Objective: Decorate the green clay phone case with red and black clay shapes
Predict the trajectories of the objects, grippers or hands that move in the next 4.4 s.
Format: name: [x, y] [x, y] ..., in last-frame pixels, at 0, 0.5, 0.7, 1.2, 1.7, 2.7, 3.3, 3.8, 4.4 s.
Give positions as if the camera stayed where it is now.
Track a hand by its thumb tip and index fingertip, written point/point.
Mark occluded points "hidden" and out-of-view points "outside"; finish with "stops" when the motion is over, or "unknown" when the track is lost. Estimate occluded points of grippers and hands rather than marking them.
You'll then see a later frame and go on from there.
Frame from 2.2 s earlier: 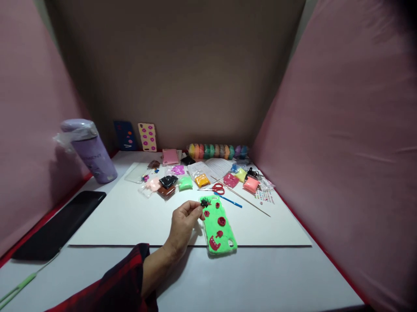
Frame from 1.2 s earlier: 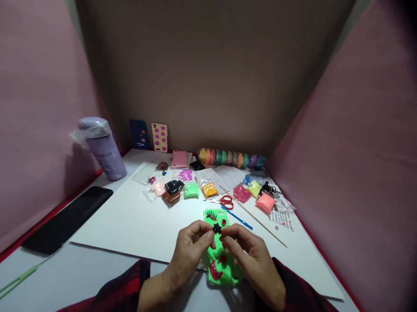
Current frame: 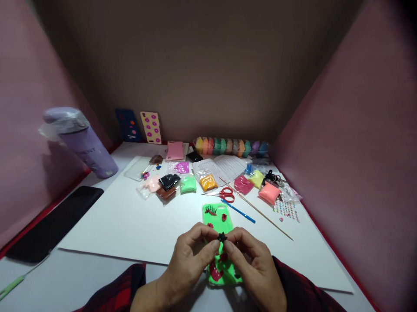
black clay flower shape: [222, 237] [221, 237] [220, 239] [225, 250] [226, 253] [226, 253] [225, 252] [225, 253] [226, 257]
left hand: [219, 242]/[219, 244] [219, 238]/[218, 249] [218, 239]/[218, 247] [224, 250]/[219, 259] [225, 253]/[220, 263] [224, 252]/[219, 262] [224, 250]/[219, 261] [223, 250]/[218, 260] [226, 256]/[222, 266]
right hand: [224, 242]/[226, 254] [225, 246]/[226, 261] [226, 244]/[228, 259] [229, 243]/[227, 250] [229, 242]/[232, 257] [227, 242]/[231, 257] [228, 242]/[230, 257] [230, 244]/[226, 250] [230, 247]/[233, 260]

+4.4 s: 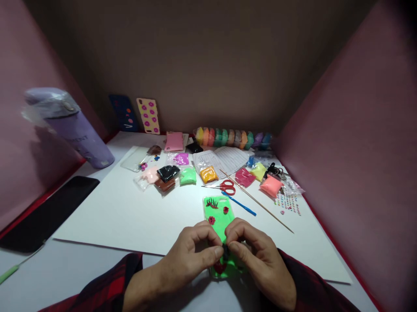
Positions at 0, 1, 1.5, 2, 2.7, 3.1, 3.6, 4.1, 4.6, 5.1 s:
black clay flower shape: [225, 250] [221, 238] [220, 233] [222, 234] [222, 234] [224, 237] [227, 237] [226, 238] [225, 239] [216, 229]
left hand: [226, 249]/[221, 258] [220, 236]/[216, 245] [220, 233]/[217, 240] [221, 235]/[217, 240] [222, 236]/[219, 241] [226, 238]/[222, 244] [224, 238]/[223, 246] [226, 242]/[221, 245] [225, 242]/[218, 247] [215, 231]/[213, 238]
right hand: [230, 240]/[233, 253] [234, 236]/[230, 246] [236, 243]/[231, 249] [232, 245]/[226, 248] [233, 241]/[234, 251] [233, 247]/[229, 253] [235, 243]/[233, 256] [235, 245]/[235, 257] [239, 240]/[237, 243] [269, 201]/[266, 202]

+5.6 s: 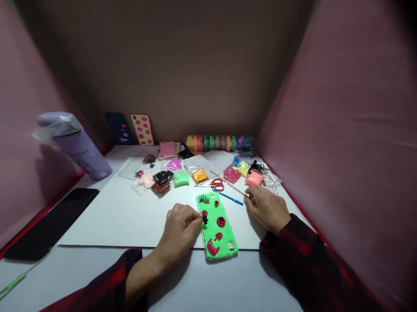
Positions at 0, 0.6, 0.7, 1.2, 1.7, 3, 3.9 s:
black clay flower shape: [205, 220] [208, 222] [208, 223] [211, 222] [214, 224] [215, 227] [211, 227]
left hand: [200, 218]/[201, 227] [205, 223]/[205, 232] [205, 224]/[206, 232] [208, 221]/[209, 229] [210, 225]/[211, 230] [207, 226]/[212, 231] [205, 225]/[206, 233]
right hand: [248, 196]/[248, 195] [249, 195]/[248, 198] [248, 195]/[247, 197] [227, 215]/[223, 211] [219, 223]/[216, 220] [220, 225]/[216, 217] [226, 213]/[224, 211]

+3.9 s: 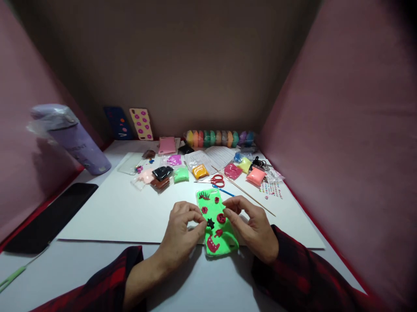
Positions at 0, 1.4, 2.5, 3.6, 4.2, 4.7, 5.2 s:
left hand: [205, 221]/[206, 230] [197, 221]/[202, 222] [194, 223]/[202, 223] [197, 216]/[201, 219] [199, 213]/[202, 216] stops
right hand: [226, 210]/[224, 208] [216, 226]/[208, 223] [215, 224]/[207, 224] [244, 197]/[241, 191] [251, 199]/[250, 201] [249, 197]/[247, 198] [247, 194]/[245, 196]

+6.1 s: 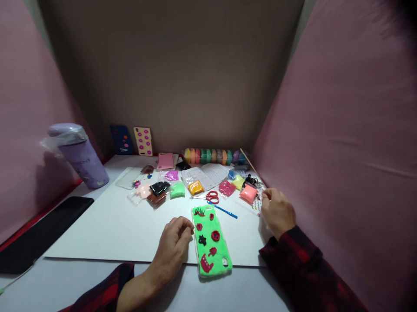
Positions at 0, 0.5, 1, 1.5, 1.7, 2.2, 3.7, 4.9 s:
long wooden skewer: [255, 172] [259, 181] [257, 178] [264, 172] [262, 172] [261, 173] [228, 158] hidden
clear bag of white clay: [240, 168] [240, 168] [240, 168] [240, 168] [240, 168] [240, 168] [240, 168] [253, 238]
left hand: [191, 226]/[194, 234] [190, 227]/[195, 231] [190, 228]/[195, 233] [189, 228]/[195, 232] [190, 228]/[195, 232] [190, 229]/[195, 233] [190, 229]/[196, 234] [237, 256]/[242, 276]
right hand: [265, 196]/[262, 196] [269, 195]/[268, 190] [269, 193]/[266, 192] [273, 189]/[270, 190] [273, 190]/[270, 193] [271, 192]/[273, 188] [242, 169]/[239, 166] [268, 261]/[256, 265]

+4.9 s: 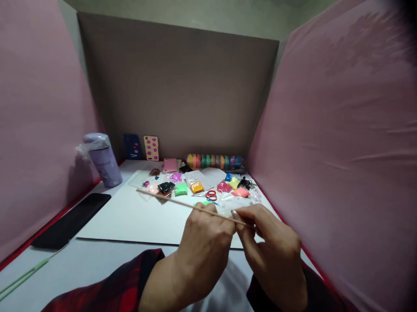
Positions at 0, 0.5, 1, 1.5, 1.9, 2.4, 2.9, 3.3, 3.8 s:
long wooden skewer: [194, 207] [165, 254] [242, 173] [236, 175] [236, 178] [229, 187] [236, 181] [255, 164] [247, 158]
clear bag of white clay: [236, 208] [227, 224] [230, 217] [235, 219] [236, 225] [232, 229] [238, 230] [254, 193] [231, 160]
left hand: [226, 224]/[230, 237] [224, 245]/[235, 254] [225, 220]/[230, 215] [222, 223]/[225, 230] [220, 219]/[217, 240] [222, 221]/[217, 244] [220, 217]/[216, 232] [200, 200]/[196, 208] [199, 209]/[194, 225]
right hand: [243, 218]/[236, 221] [232, 241]/[225, 239] [227, 218]/[225, 220] [227, 222]/[227, 225] [227, 226]/[228, 231] [225, 228]/[224, 237] [227, 221]/[232, 232] [246, 190]/[248, 195] [241, 166]/[242, 168]

